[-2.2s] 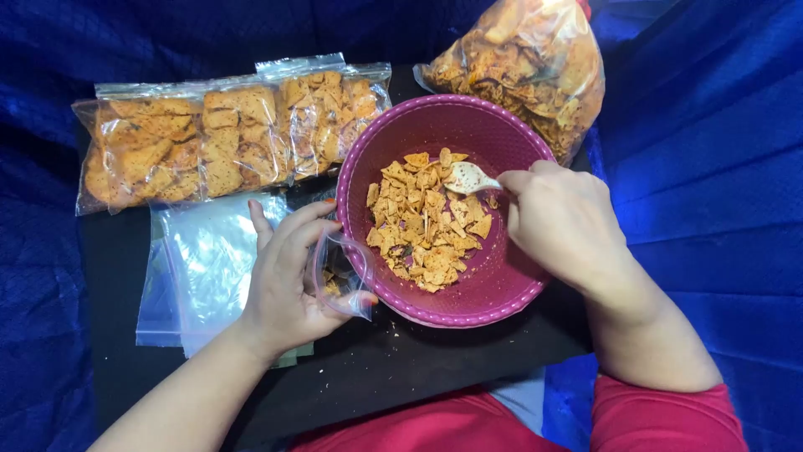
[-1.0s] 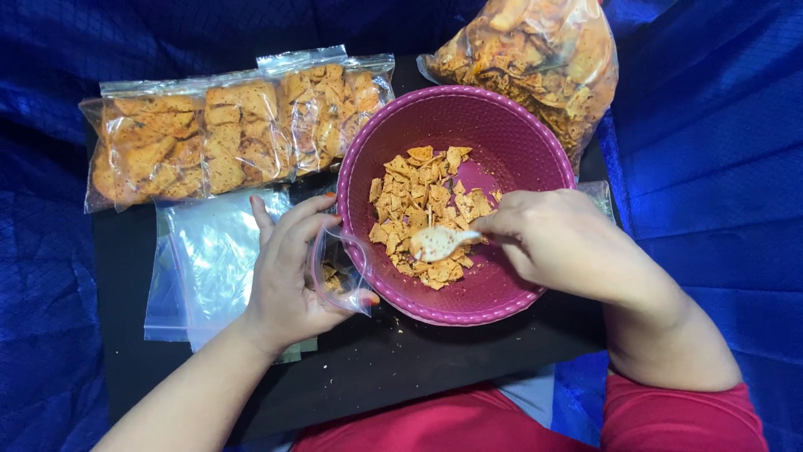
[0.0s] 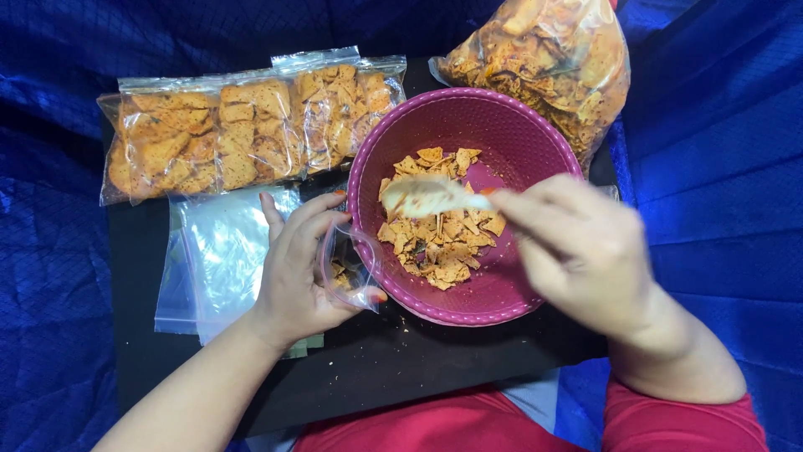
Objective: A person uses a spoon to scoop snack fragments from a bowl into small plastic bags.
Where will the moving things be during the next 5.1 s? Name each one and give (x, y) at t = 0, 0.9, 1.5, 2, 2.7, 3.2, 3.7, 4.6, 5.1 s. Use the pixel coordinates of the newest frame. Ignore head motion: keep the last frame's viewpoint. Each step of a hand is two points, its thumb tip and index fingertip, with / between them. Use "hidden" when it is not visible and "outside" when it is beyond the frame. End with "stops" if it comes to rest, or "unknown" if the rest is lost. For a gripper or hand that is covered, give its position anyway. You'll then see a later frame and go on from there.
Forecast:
white plastic spoon: (449, 198) (447, 242) (415, 232) (453, 224) (436, 245) (431, 241) (425, 235) (412, 233) (451, 239)
right hand: (523, 218)/(494, 197) (481, 262)/(479, 251) (495, 240)/(458, 225) (506, 243)/(488, 222) (483, 248)/(460, 244) (475, 236)/(451, 235) (476, 230)/(448, 226) (491, 241)/(456, 229) (495, 257)/(487, 247)

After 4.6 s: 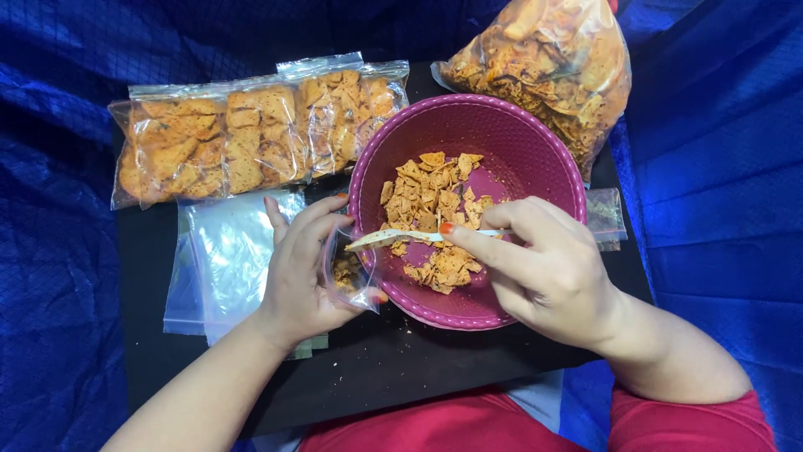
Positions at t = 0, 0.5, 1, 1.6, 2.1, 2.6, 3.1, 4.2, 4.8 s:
white plastic spoon: (412, 235) (452, 240) (435, 244) (432, 243) (429, 243) (440, 214) (431, 210) (430, 240) (427, 241)
right hand: (490, 243)/(455, 231) (495, 258)/(487, 249) (472, 257)/(463, 247) (477, 242)/(457, 236) (476, 236)/(453, 231) (513, 223)/(482, 205) (504, 222)/(476, 208) (478, 248)/(454, 238) (480, 235)/(456, 228)

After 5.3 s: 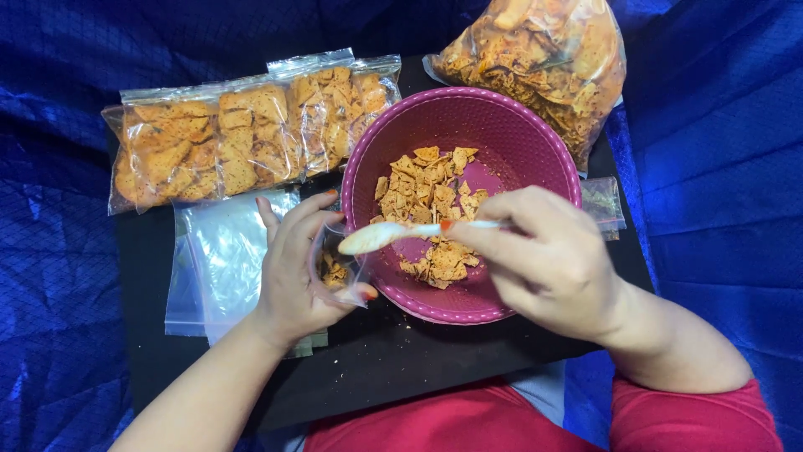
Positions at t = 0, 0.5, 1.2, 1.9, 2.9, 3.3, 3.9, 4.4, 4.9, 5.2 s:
white plastic spoon: (401, 231) (502, 271) (461, 191) (464, 214) (454, 221) (443, 225) (425, 201) (374, 211) (446, 216) (443, 213)
small clear zip bag partly filled with snacks: (338, 266) (297, 260) (305, 264) (308, 259) (308, 262) (307, 260) (313, 267) (308, 275) stops
left hand: (372, 297)/(339, 217) (235, 251)/(292, 207) (305, 277)/(329, 216) (312, 277)/(327, 217) (316, 279)/(328, 217) (316, 279)/(327, 217) (340, 294)/(328, 214) (344, 303)/(316, 219) (345, 305)/(324, 228) (341, 301)/(323, 224)
right hand: (489, 240)/(454, 229) (573, 280)/(537, 264) (494, 196)/(489, 190) (516, 222)/(500, 214) (509, 217)/(474, 206) (489, 216)/(460, 211) (506, 190)/(468, 185) (475, 222)/(421, 197) (498, 226)/(468, 208) (497, 226)/(468, 204)

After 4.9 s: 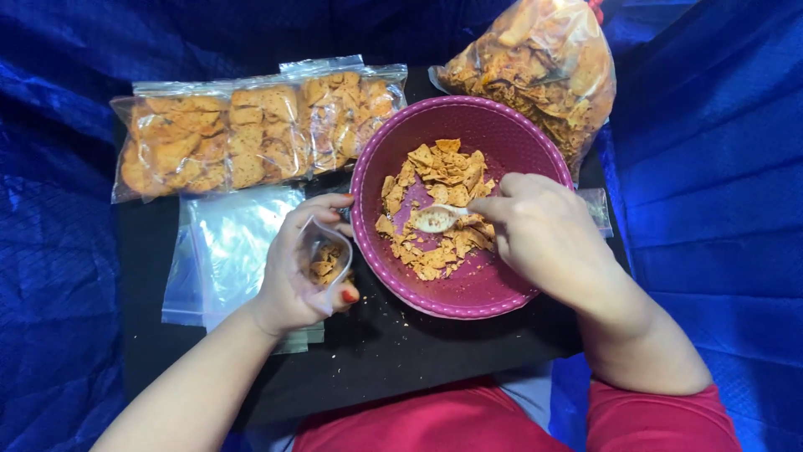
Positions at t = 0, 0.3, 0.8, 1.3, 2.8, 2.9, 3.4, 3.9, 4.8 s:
white plastic spoon: (449, 215) (446, 212) (431, 199) (436, 226) (387, 220) (439, 196) (440, 236) (457, 223) (455, 246)
right hand: (498, 225)/(470, 208) (498, 226)/(470, 205) (483, 212)/(459, 192) (481, 224)/(457, 215) (435, 210)/(423, 206) (530, 209)/(481, 184) (491, 237)/(490, 237) (499, 232)/(489, 225) (487, 236)/(477, 237)

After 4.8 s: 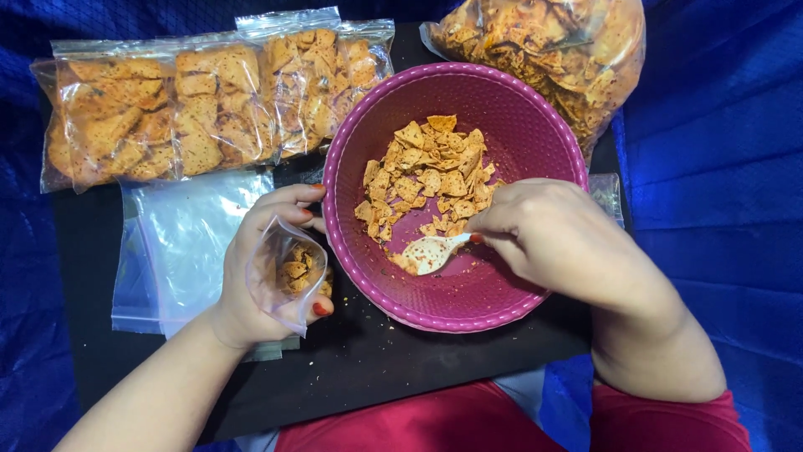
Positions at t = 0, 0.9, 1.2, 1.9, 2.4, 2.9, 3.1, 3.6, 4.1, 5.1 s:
white plastic spoon: (444, 247) (444, 239) (400, 221) (413, 183) (434, 185) (428, 163) (424, 189) (471, 219) (458, 218) (428, 218)
right hand: (481, 238)/(469, 237) (485, 223)/(471, 218) (488, 202)/(464, 193) (493, 192)/(446, 164) (500, 185)/(461, 164) (504, 189)/(459, 147) (503, 205)/(448, 174) (530, 219)/(522, 223) (530, 218)/(511, 220) (486, 202)/(447, 200)

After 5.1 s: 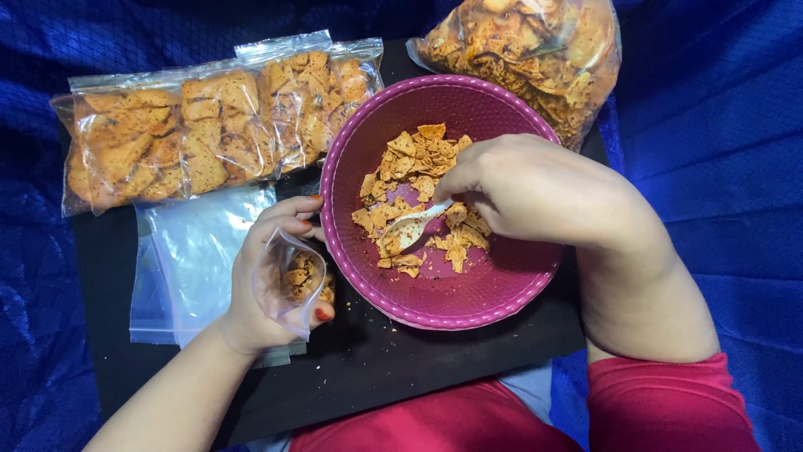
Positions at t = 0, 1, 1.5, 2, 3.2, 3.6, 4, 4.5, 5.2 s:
white plastic spoon: (420, 221) (397, 201) (428, 228) (422, 248) (410, 230) (338, 241) (399, 213) (389, 190) (417, 221)
right hand: (474, 203)/(438, 203) (512, 205)/(444, 180) (492, 222)/(472, 223) (481, 225)/(425, 228) (479, 194)/(441, 197) (452, 220)/(399, 220) (471, 220)/(420, 196) (464, 191)/(414, 170) (486, 220)/(447, 203)

